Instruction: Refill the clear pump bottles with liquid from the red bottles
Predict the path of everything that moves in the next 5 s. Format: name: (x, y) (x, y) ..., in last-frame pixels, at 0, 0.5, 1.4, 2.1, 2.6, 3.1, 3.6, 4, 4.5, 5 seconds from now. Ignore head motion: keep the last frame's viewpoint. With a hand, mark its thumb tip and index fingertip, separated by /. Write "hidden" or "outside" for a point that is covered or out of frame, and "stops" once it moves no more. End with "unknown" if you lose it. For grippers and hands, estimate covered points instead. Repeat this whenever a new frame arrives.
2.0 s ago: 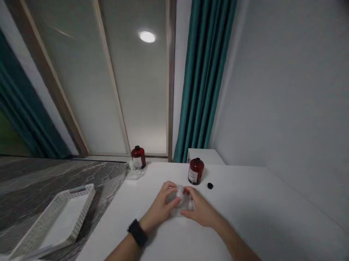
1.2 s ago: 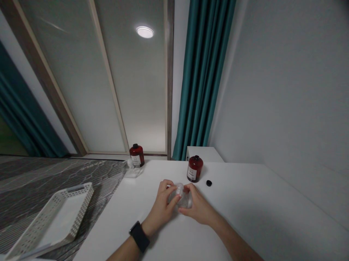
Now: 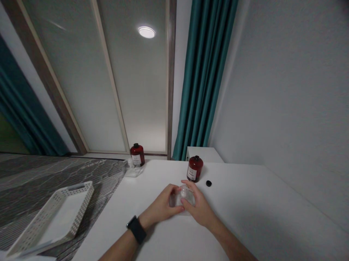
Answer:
white pump head with tube: (184, 190) (185, 188) (186, 188) (186, 188) (185, 187) (186, 187) (186, 188) (189, 183) (195, 181) (198, 180)
right hand: (183, 200)/(181, 182) (183, 199)/(184, 178) (186, 197)/(186, 176) (185, 198)/(187, 176) (185, 198)/(186, 177) (185, 199)/(186, 177) (185, 198)/(187, 176) (186, 191)/(190, 172) (193, 183)/(197, 171) (197, 181)/(201, 169)

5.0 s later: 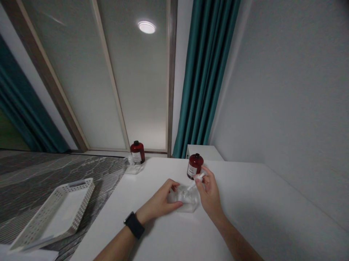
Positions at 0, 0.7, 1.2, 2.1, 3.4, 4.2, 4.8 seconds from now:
white pump head with tube: (198, 178) (198, 178) (199, 177) (218, 175) hidden (217, 176) (217, 176)
right hand: (197, 178)/(201, 166) (195, 178)/(201, 165) (195, 178)/(201, 166) (215, 174)/(214, 163) (213, 172)/(211, 167) (198, 177)/(196, 174) (196, 160)/(202, 153)

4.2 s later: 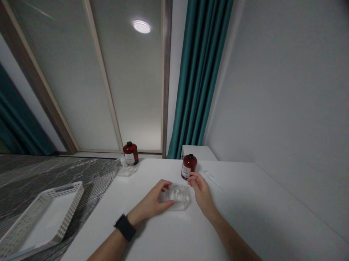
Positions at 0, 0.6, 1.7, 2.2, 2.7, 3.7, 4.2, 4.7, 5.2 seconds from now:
clear plastic dispenser bottle: (177, 197) (176, 198) (176, 197) (175, 197) (175, 196) (170, 192) stops
red bottle with white label: (189, 166) (189, 167) (193, 185) (193, 185) (194, 188) (192, 188) (186, 192) (188, 191) (189, 188)
left hand: (171, 202)/(173, 186) (171, 202)/(173, 187) (170, 202)/(173, 187) (170, 203)/(173, 187) (171, 202)/(173, 187) (170, 197)/(167, 181) (172, 200)/(165, 180) stops
right hand: (191, 178)/(189, 174) (189, 161)/(196, 154) (198, 177)/(192, 170) (190, 180)/(194, 168) (194, 187)/(193, 169) (187, 189)/(191, 172) (179, 195)/(186, 175) (182, 196)/(186, 173) (185, 194)/(189, 168)

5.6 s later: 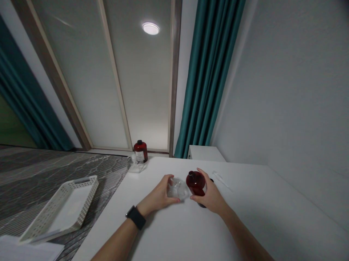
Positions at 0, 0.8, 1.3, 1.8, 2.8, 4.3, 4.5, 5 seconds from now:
left hand: (179, 201)/(175, 178) (180, 197)/(176, 170) (179, 197)/(176, 177) (179, 200)/(176, 180) (181, 202)/(178, 182) (182, 203)/(178, 184) stops
right hand: (193, 197)/(197, 170) (196, 197)/(195, 172) (194, 198)/(193, 174) (194, 199)/(190, 175) (198, 199)/(190, 175) stops

